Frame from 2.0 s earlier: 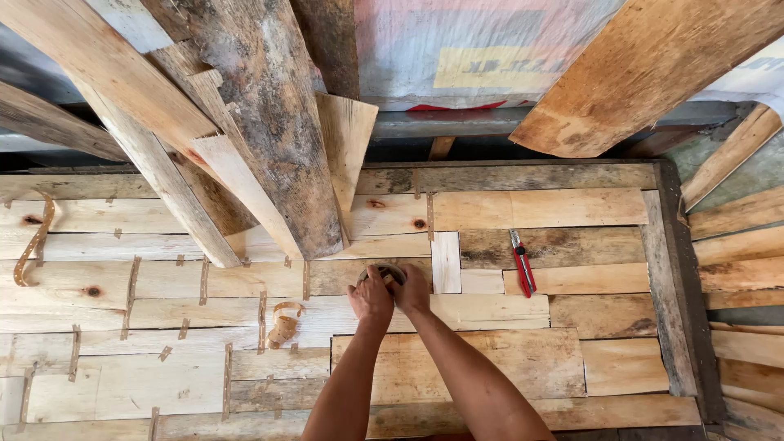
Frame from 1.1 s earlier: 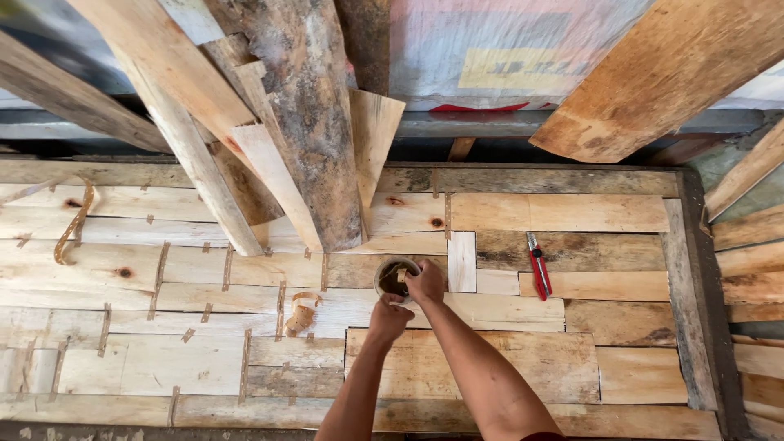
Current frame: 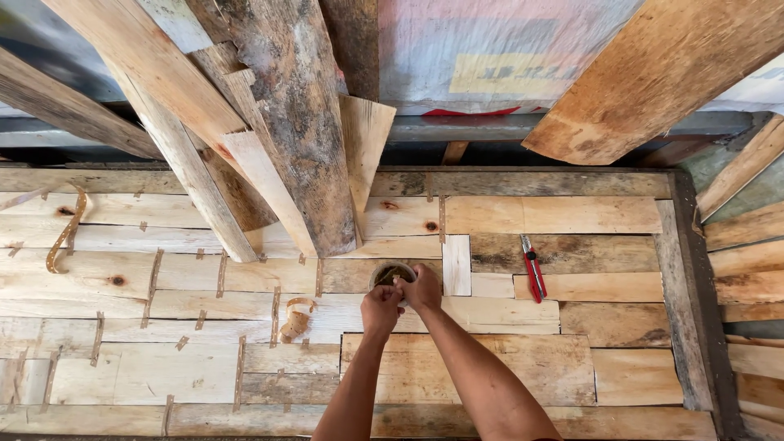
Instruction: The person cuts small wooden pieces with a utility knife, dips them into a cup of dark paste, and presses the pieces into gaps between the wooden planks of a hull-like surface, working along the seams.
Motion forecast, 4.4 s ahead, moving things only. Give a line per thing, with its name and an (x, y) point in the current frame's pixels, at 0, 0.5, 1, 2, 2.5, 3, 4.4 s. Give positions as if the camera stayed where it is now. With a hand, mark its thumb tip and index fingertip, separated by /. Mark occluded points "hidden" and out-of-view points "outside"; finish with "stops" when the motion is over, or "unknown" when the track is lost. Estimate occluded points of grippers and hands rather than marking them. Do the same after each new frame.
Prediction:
short strip of brown paper tape: (397, 284) (400, 293) (400, 298) (414, 312) (426, 313) (468, 305) (479, 256)
left hand: (400, 289)/(399, 294) (403, 307)/(401, 309) (404, 321)/(403, 320) (415, 322)/(410, 305) (429, 331)/(427, 316) (465, 328)/(462, 323) (488, 284)/(486, 280)
right hand: (394, 279)/(410, 273) (394, 277)/(411, 275) (398, 274)/(413, 272) (418, 316)/(412, 296) (434, 305)/(433, 298) (477, 287)/(476, 280) (482, 242)/(482, 239)

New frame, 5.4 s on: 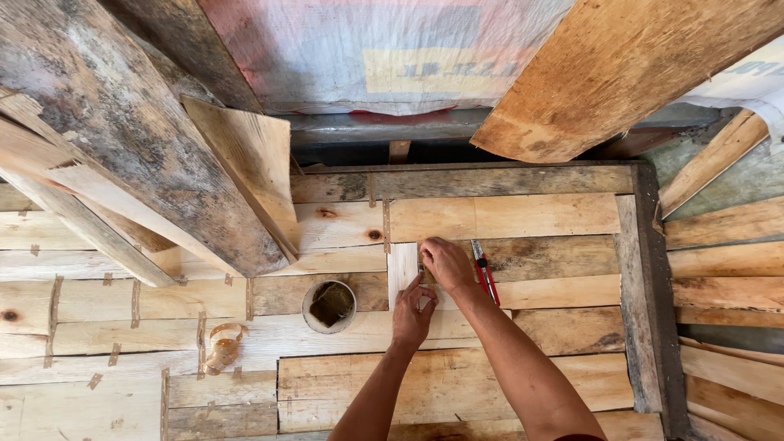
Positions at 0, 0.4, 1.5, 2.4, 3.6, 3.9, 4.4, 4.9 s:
left hand: (434, 304)/(432, 299) (432, 302)/(431, 297) (431, 298)/(430, 296) (429, 288)/(428, 290) (426, 288)/(425, 289) (426, 289)/(425, 288) (404, 291)/(407, 283) (413, 278)/(419, 243)
right hand: (425, 254)/(426, 252) (422, 249)/(425, 250) (425, 249)/(429, 247) (423, 241)/(427, 240) stops

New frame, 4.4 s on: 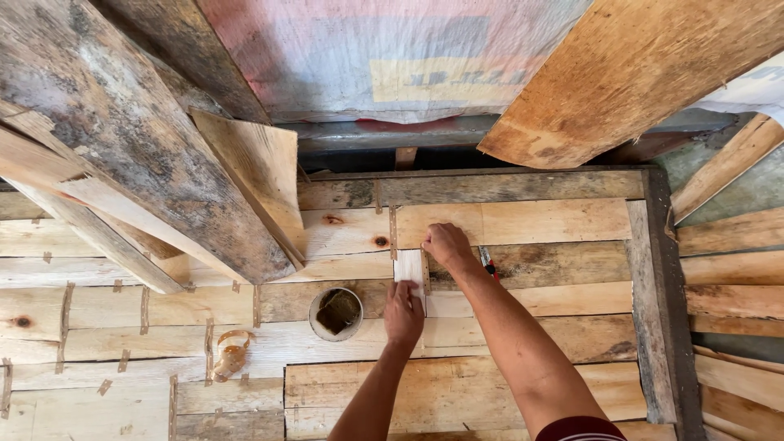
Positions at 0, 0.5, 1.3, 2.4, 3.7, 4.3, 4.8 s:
left hand: (409, 297)/(413, 288) (419, 284)/(425, 248) (416, 275)/(426, 247) (414, 260)/(424, 251) (422, 258)/(411, 243) (422, 265)/(411, 242) (422, 265)/(411, 243)
right hand: (423, 245)/(429, 242) (423, 244)/(430, 241) (425, 242)/(433, 235) (430, 253)/(440, 252) (429, 254)/(438, 253) (429, 257)/(436, 252) (432, 282)/(438, 267)

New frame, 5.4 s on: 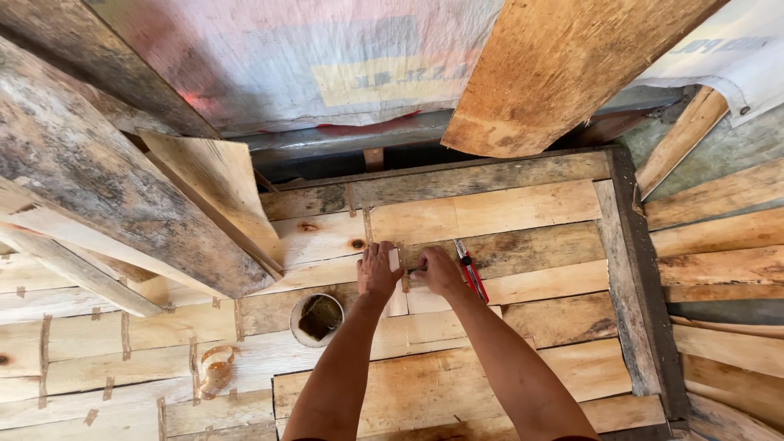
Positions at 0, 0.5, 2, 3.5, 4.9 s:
left hand: (403, 271)/(391, 248) (396, 268)/(390, 247) (410, 291)/(398, 257) (397, 287)/(401, 259) (402, 293)/(396, 240)

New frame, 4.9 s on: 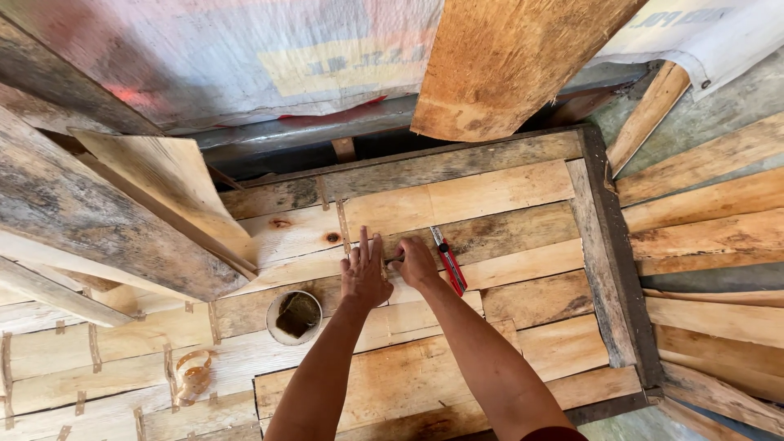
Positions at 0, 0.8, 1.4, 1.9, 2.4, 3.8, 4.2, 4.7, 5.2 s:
left hand: (383, 286)/(373, 234) (386, 282)/(377, 228) (385, 313)/(389, 298) (401, 328)/(408, 319) (434, 306)/(429, 284) (436, 307)/(438, 280) stops
right hand: (390, 267)/(400, 255) (391, 266)/(400, 253) (400, 291)/(396, 276) (451, 314)/(451, 314) (520, 275)/(528, 254) (535, 267)/(562, 245) (533, 266)/(580, 244) (533, 267)/(573, 247) (485, 274)/(492, 254)

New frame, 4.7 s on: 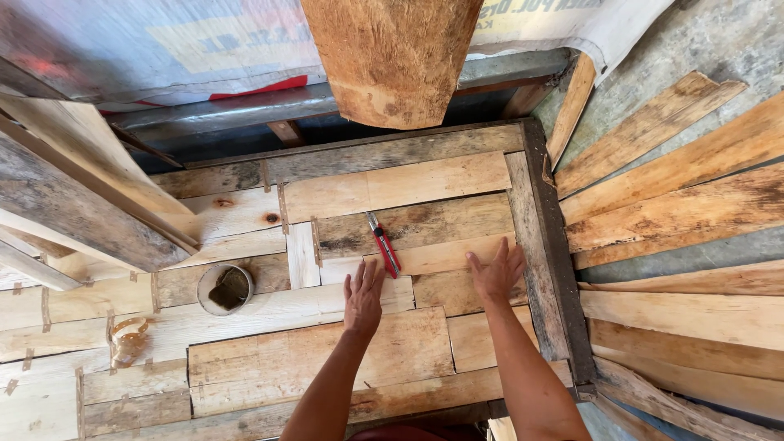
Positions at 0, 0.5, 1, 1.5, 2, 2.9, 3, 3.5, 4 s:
red utility knife: (383, 245) (383, 245) (385, 246) (438, 268) (441, 265) (429, 261) (427, 263) (429, 256) (426, 255)
left hand: (368, 296)/(382, 266) (374, 295)/(380, 265) (382, 296)/(383, 267) (385, 293)/(384, 266) (385, 299)/(392, 269) (429, 294)/(420, 265) (432, 295)/(421, 269) (440, 295)/(422, 266) (441, 296)/(423, 268)
right hand: (467, 256)/(508, 238) (414, 260)/(422, 241) (389, 265)/(395, 243) (441, 280)/(445, 273) (446, 279)/(450, 268) (435, 270)/(434, 257) (436, 269)/(434, 258) (435, 260)/(433, 247) (431, 260)/(430, 247)

